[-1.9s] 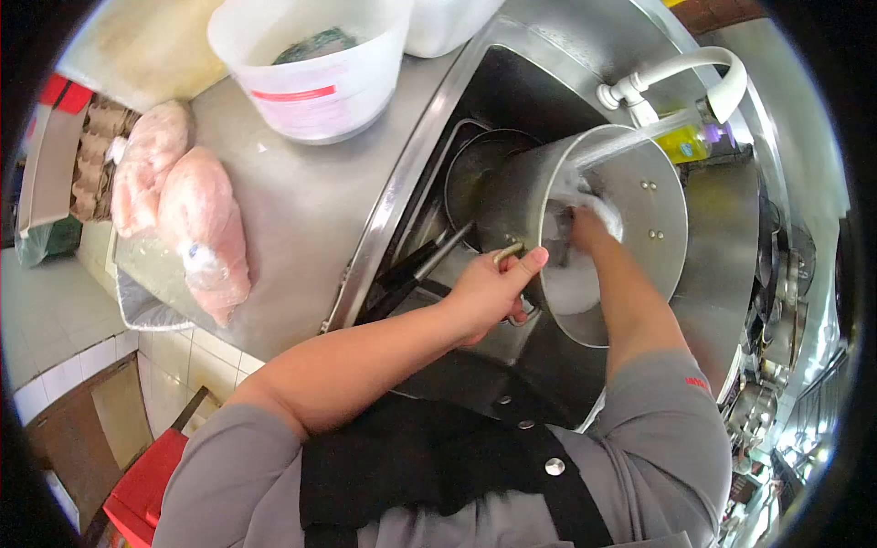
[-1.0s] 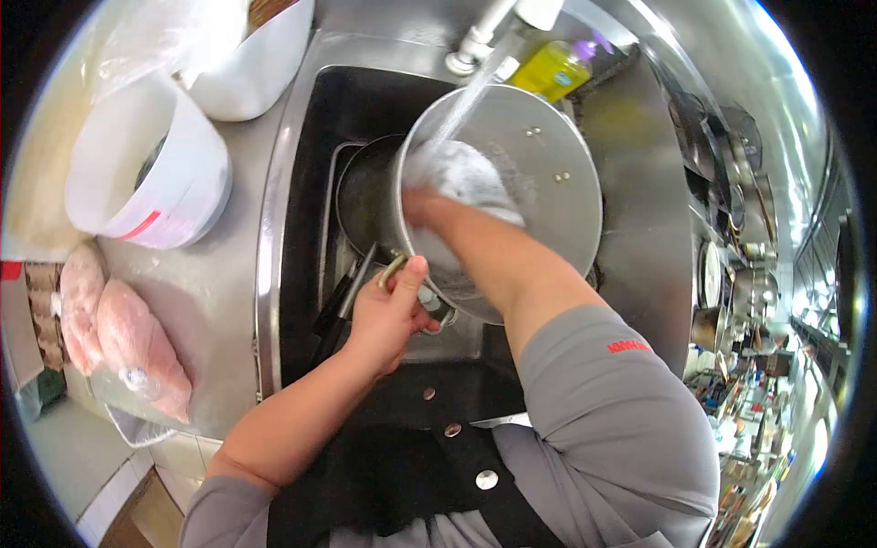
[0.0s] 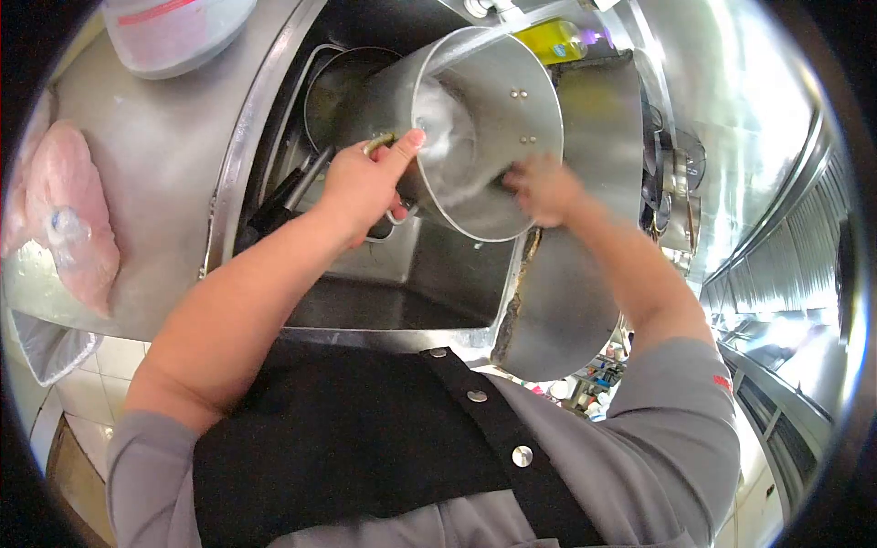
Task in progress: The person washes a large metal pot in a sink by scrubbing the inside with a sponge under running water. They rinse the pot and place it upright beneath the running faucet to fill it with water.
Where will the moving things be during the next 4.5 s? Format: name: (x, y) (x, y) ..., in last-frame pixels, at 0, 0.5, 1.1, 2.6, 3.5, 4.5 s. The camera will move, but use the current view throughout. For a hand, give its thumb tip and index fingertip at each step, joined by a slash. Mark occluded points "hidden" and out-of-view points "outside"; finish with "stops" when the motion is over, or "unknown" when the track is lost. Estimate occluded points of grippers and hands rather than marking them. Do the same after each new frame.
large metal stockpot: (469, 132) (471, 121) (462, 123) (455, 120) (437, 121) (490, 152)
dark scouring pad: hidden (510, 58) (521, 60) hidden hidden (545, 171)
right hand: (511, 204)/(496, 188) (533, 75)/(530, 61) (518, 47)/(533, 29) (387, 144)/(389, 138) (398, 150)/(402, 141) (559, 178)/(565, 173)

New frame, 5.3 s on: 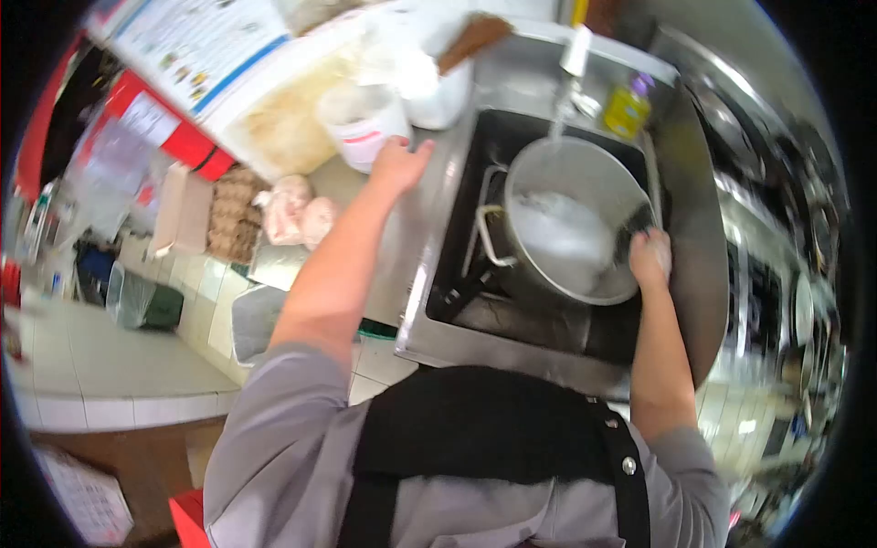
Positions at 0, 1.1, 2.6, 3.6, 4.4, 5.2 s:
large metal stockpot: (575, 223) (558, 210) (587, 198) (564, 230) (552, 240) (563, 237)
dark scouring pad: (632, 233) (575, 276) hidden (569, 201) (549, 231) (520, 244)
left hand: (427, 142)/(402, 143) (639, 244)/(629, 237) (651, 320)/(631, 307) (496, 171)/(487, 190) (499, 207)/(477, 211) (507, 202)/(488, 198)
right hand: (640, 234)/(650, 229) (594, 275)/(578, 279) (614, 258)/(599, 259) (572, 214)/(576, 209) (551, 243)/(554, 235) (495, 239)/(491, 234)

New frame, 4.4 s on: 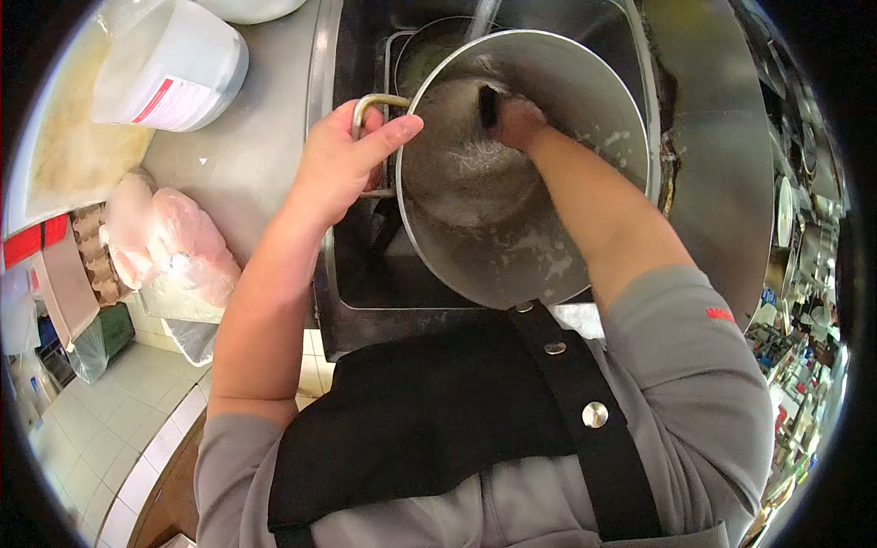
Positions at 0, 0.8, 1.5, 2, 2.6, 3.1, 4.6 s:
large metal stockpot: (521, 170) (536, 156) (530, 156) (518, 166) (516, 174) (513, 177) (514, 182)
dark scouring pad: (489, 107) (465, 126) (491, 164) (506, 190) (510, 216) (489, 235) (527, 216)
left hand: (413, 124)/(373, 136) (426, 108)/(389, 107) (436, 109)/(395, 99) (436, 120)/(388, 113) (435, 121)/(387, 115) (431, 126)/(384, 122) (433, 138)/(396, 135)
right hand: (495, 124)/(497, 111) (414, 136)/(408, 128) (397, 132)/(397, 127) (520, 197)/(518, 193) (521, 210)/(520, 199) (497, 220)/(504, 211) (543, 191)/(544, 174)

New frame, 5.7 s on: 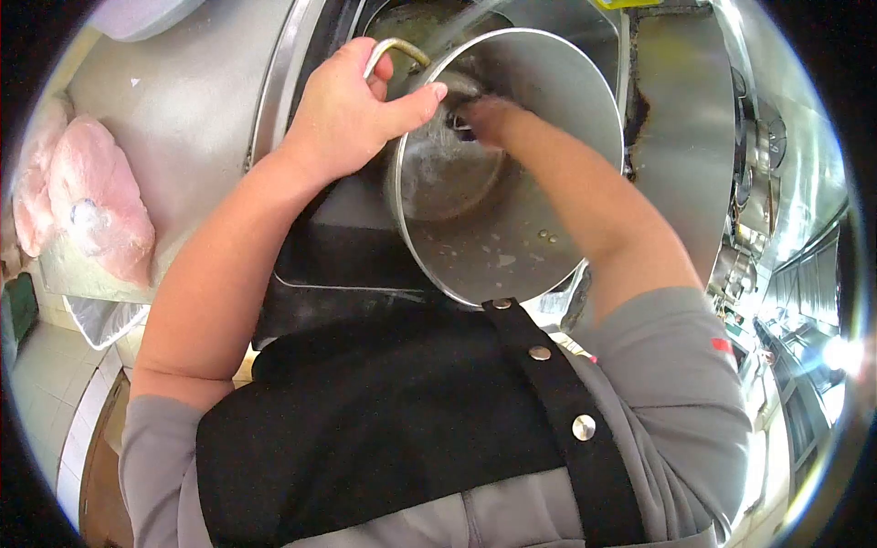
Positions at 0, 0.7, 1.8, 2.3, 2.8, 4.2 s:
dark scouring pad: (465, 126) (455, 159) (429, 184) (429, 184) (429, 184) (430, 164)
right hand: (481, 136)/(465, 121) (452, 159)/(482, 118) (434, 151)/(444, 131) (453, 158)/(452, 141) (446, 148)/(444, 131) (436, 186)/(436, 165)

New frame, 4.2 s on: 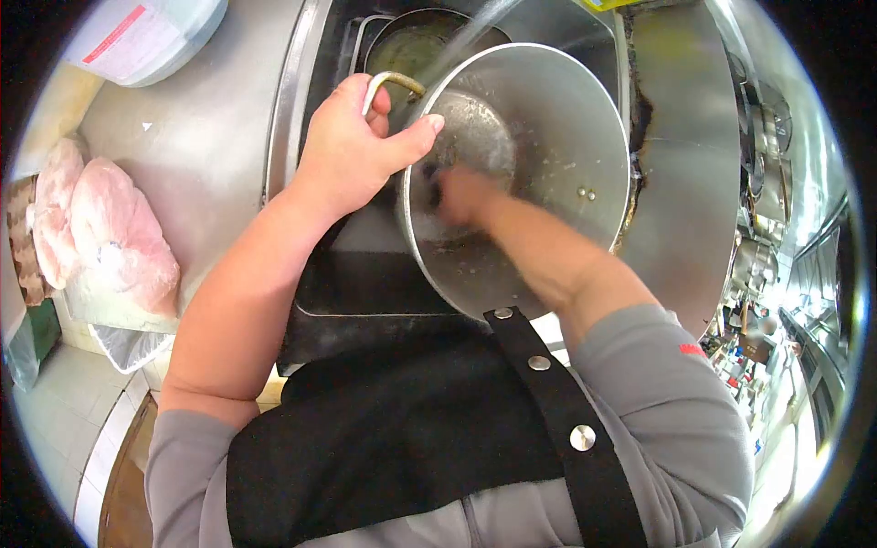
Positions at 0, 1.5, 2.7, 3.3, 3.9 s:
large metal stockpot: (515, 182) (512, 178) (528, 180) stops
dark scouring pad: (437, 192) (461, 134) (421, 204) (421, 187) hidden
right hand: (449, 209)/(448, 188) (460, 161)/(463, 147) (428, 225)/(418, 204) (391, 178)/(388, 164) (378, 167)/(378, 162)

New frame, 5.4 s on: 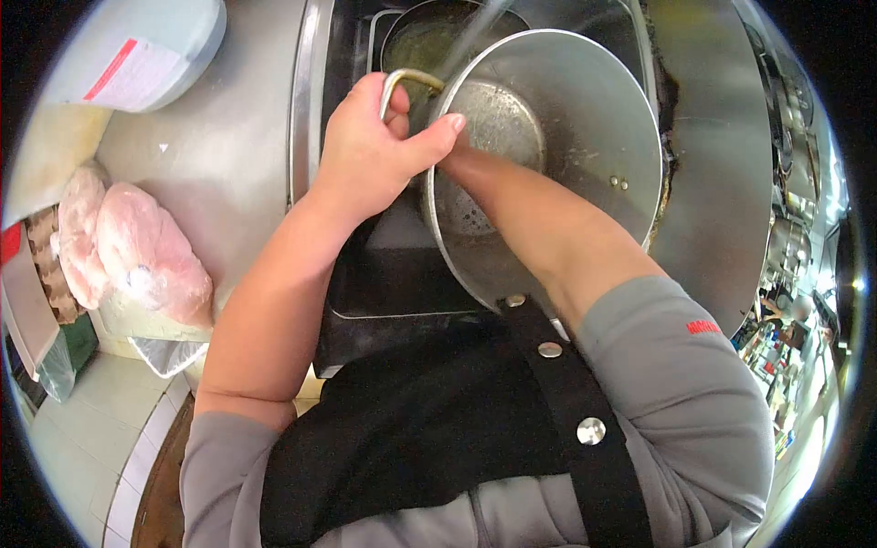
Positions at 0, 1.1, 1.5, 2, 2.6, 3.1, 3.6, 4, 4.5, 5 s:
large metal stockpot: (543, 171) (528, 183) (529, 182) (533, 182) (532, 177) (539, 173) (533, 174) (535, 174) (541, 174) (544, 171)
dark scouring pad: hidden (457, 237) (465, 247) (449, 200) (453, 219) (462, 196) (501, 179) (495, 159) (496, 134) (484, 100)
left hand: (461, 128)/(403, 117) (459, 117)/(422, 115) (459, 116)/(423, 112) (466, 114)/(423, 108) (456, 120)/(413, 110) (461, 121)/(421, 109) (456, 123)/(407, 119) (458, 124)/(413, 115) (457, 122)/(414, 110) (461, 126)/(414, 106)
right hand: (391, 136)/(388, 126) (451, 227)/(441, 220) (447, 236)/(436, 222) (458, 198)/(449, 190) (460, 219)/(455, 203) (477, 189)/(469, 182) (513, 173)/(511, 167) (506, 167)/(504, 155) (492, 139)/(498, 128) (468, 98)/(484, 91)

